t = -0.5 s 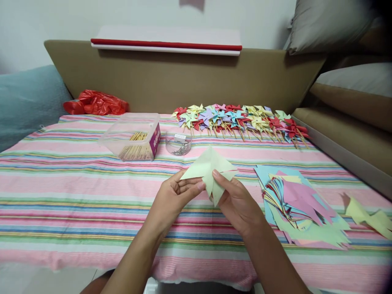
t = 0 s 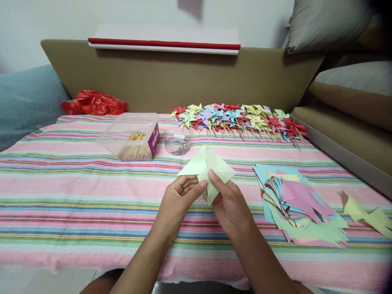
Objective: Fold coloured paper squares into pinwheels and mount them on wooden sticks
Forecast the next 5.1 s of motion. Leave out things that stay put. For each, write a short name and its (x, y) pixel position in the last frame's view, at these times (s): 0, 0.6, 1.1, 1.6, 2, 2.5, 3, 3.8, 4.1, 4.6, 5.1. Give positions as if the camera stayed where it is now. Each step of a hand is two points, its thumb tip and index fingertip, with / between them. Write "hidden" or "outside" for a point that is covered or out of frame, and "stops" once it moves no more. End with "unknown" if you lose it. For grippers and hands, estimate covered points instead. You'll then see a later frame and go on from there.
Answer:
light green paper pinwheel: (207, 171) (199, 172) (186, 169) (193, 169) (196, 170) (197, 170) (199, 173) (208, 188) (208, 189) (211, 173) (210, 174)
left hand: (207, 181)/(205, 179) (197, 174)/(194, 181) (186, 169)/(185, 177) (193, 174)/(190, 184) (196, 176)/(193, 184) (197, 176)/(193, 186) (198, 176)/(192, 188) (208, 187)/(200, 184) (208, 188)/(203, 179) (206, 181)/(206, 172) (203, 181)/(207, 182)
right hand: (210, 169)/(206, 163) (211, 168)/(201, 168) (199, 191)/(195, 187) (204, 179)/(202, 183) (203, 178)/(203, 182) (202, 178)/(203, 182) (219, 166)/(218, 162) (207, 186)/(203, 189) (206, 187)/(205, 188) (214, 172)/(208, 171) (212, 174)/(204, 169)

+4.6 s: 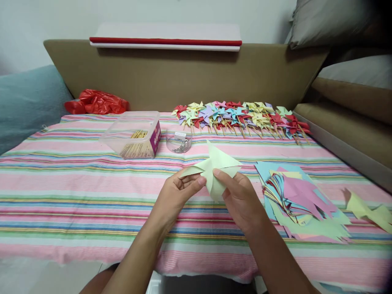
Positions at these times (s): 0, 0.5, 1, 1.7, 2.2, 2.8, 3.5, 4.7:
light green paper pinwheel: (212, 169) (211, 171) (214, 167) (212, 167) (206, 170) (207, 170) (186, 165) (201, 169)
left hand: (207, 177)/(207, 169) (205, 177)/(209, 178) (206, 176)/(212, 177) (207, 174)/(213, 178) (203, 173)/(200, 179) (202, 173)/(200, 178) (184, 164)/(184, 171) (198, 171)/(195, 179)
right hand: (215, 168)/(209, 167) (214, 170)/(206, 166) (215, 168)/(209, 166) (210, 169)/(212, 167) (204, 172)/(205, 168) (206, 173)/(205, 168) (198, 185)/(195, 184) (203, 174)/(206, 180)

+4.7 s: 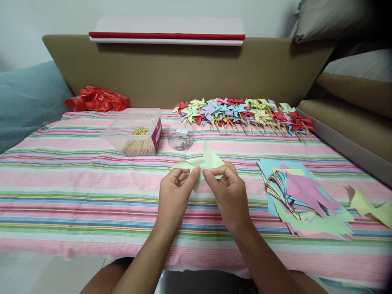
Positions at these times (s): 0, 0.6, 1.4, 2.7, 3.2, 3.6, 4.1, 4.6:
light green paper pinwheel: (203, 165) (204, 167) (219, 160) (193, 162) (203, 162) stops
left hand: (201, 168)/(197, 175) (201, 168)/(196, 181) (210, 173)/(206, 164) (194, 161)/(194, 168) (205, 166)/(202, 179) (206, 167)/(202, 179) (207, 169)/(205, 176) (206, 168)/(205, 177)
right hand: (205, 170)/(208, 177) (213, 166)/(216, 156) (222, 162)/(219, 157) (208, 180)/(205, 180) (211, 171)/(212, 174) stops

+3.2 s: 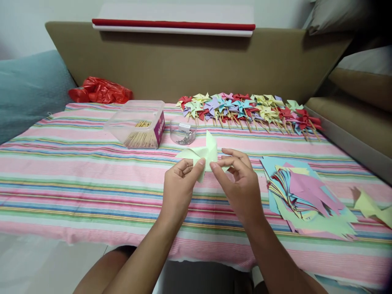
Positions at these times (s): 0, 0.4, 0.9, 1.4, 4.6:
light green paper pinwheel: (205, 156) (205, 156) (207, 157) (206, 156) (106, 127)
left hand: (208, 160)/(203, 172) (208, 160)/(204, 172) (210, 162)/(207, 170) (209, 161)/(207, 170) (102, 127)/(103, 124)
right hand: (213, 165)/(214, 168) (213, 165)/(214, 167) (214, 165)/(215, 168) (213, 165)/(215, 169) (191, 117)/(193, 119)

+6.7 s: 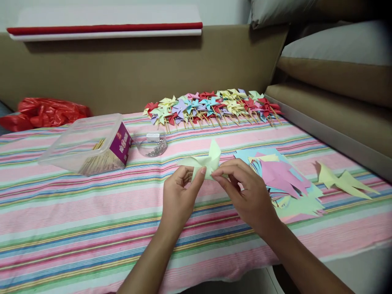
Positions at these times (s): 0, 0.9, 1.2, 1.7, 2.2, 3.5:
light green paper pinwheel: (206, 163) (209, 165) (210, 166) (211, 166) (214, 166) (219, 168)
left hand: (206, 168)/(195, 186) (210, 175)/(208, 181) (210, 174)/(209, 180) (210, 175)/(208, 182) (212, 175)/(214, 172) (212, 175)/(212, 180)
right hand: (217, 175)/(212, 177) (217, 175)/(215, 176) (217, 175)/(215, 178) (218, 174)/(216, 177) (219, 174)/(218, 173) (219, 174)/(231, 160)

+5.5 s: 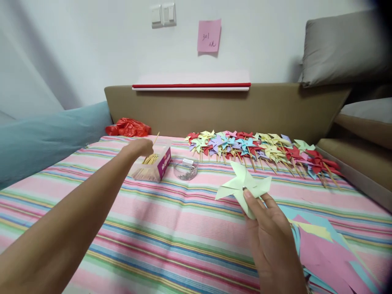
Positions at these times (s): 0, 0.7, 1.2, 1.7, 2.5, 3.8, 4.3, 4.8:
light green paper pinwheel: (245, 187) (248, 186) (202, 210) (202, 213) (209, 217) (229, 198) (181, 172) (180, 170)
wooden stick: (154, 142) (201, 188) (206, 192) (210, 196) (214, 202) (205, 209) (186, 200) (187, 196)
left hand: (161, 132)/(158, 135) (195, 202)/(200, 215) (204, 209)/(211, 207) (201, 214)/(208, 198) (200, 214)/(210, 209) (201, 212)/(208, 215) (189, 193)/(192, 198) (187, 190)/(193, 192)
right hand: (247, 188)/(251, 181) (247, 189)/(246, 192) (209, 208)/(202, 206) (211, 211)/(202, 206) (214, 212)/(208, 210) (218, 201)/(224, 193) (187, 216)/(189, 234) (194, 216)/(197, 234)

